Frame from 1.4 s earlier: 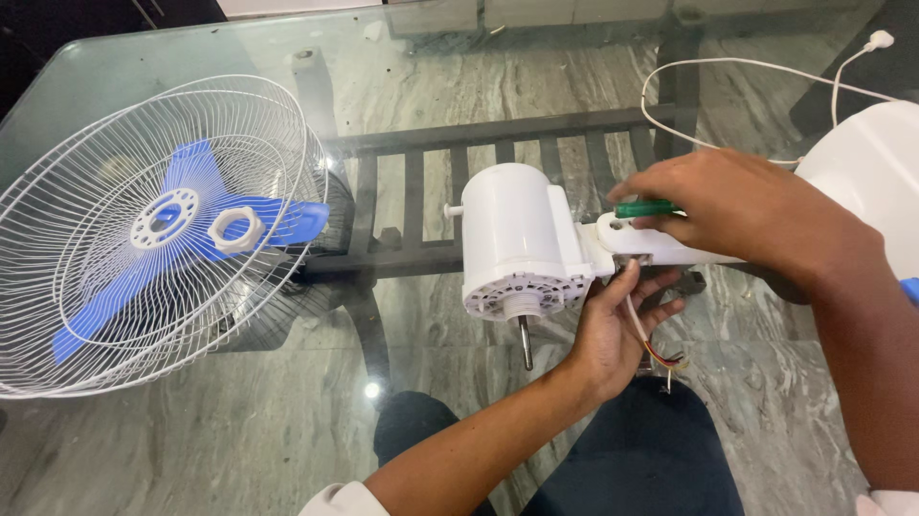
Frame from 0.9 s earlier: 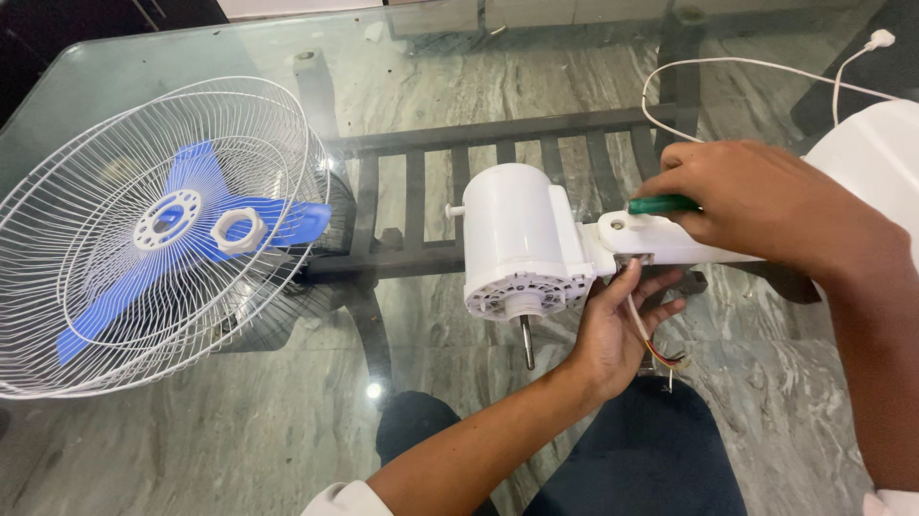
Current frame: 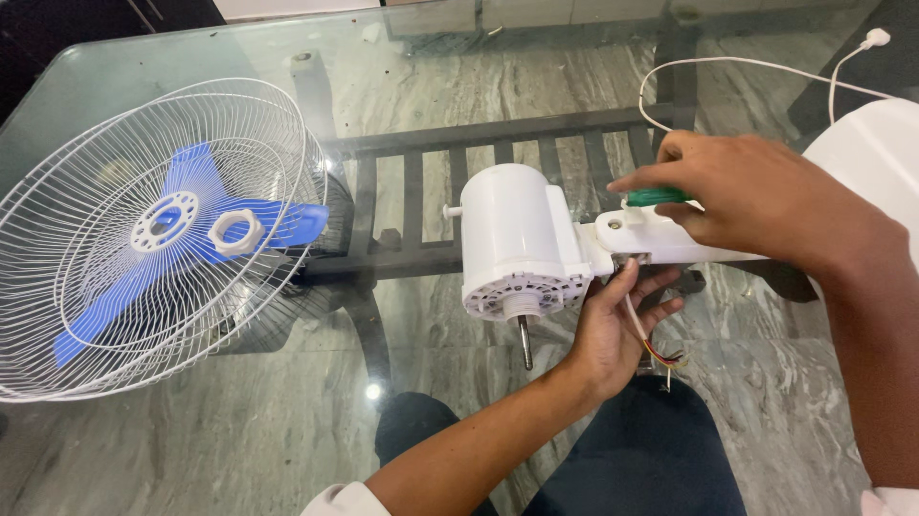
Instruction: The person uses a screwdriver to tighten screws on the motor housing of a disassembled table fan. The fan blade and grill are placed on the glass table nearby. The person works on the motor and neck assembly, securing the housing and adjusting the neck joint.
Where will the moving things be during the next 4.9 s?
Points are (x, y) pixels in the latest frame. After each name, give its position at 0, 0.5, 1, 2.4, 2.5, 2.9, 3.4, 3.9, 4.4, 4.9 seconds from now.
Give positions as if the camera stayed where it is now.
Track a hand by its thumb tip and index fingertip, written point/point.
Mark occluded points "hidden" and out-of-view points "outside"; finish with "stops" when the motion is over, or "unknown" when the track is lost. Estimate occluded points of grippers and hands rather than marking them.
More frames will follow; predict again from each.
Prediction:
green-handled screwdriver: (658, 198) (638, 219) (652, 215) (647, 192) (657, 204) (633, 219) (653, 203) (627, 214) (654, 215) (635, 203)
right hand: (654, 227)/(632, 194) (632, 238)/(616, 197) (646, 240)/(623, 212) (645, 212)/(615, 183) (644, 227)/(620, 195) (621, 239)/(597, 195) (636, 234)/(611, 195) (624, 230)/(616, 216) (645, 244)/(624, 211) (635, 225)/(613, 194)

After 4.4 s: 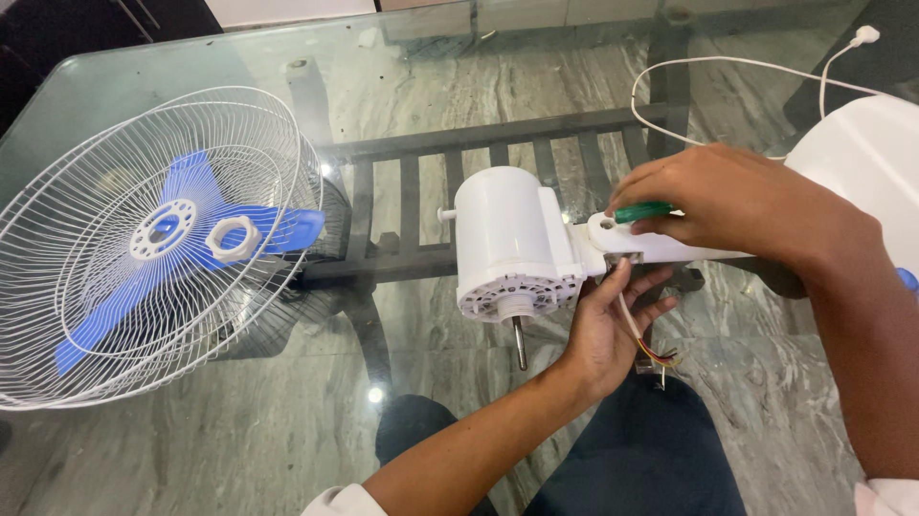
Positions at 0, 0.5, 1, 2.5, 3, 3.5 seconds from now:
green-handled screwdriver: (645, 212) (626, 201) (635, 217) (619, 211) (635, 200) (605, 207)
left hand: (622, 261)/(636, 241) (624, 261)/(639, 243) (618, 263)/(629, 244) (615, 267)/(619, 248) (616, 266)/(621, 246) (618, 266)/(626, 250)
right hand: (636, 241)/(615, 209) (626, 222)/(603, 193) (633, 246)/(597, 214) (616, 227)/(616, 214) (619, 244)/(602, 199) (614, 223)/(609, 211)

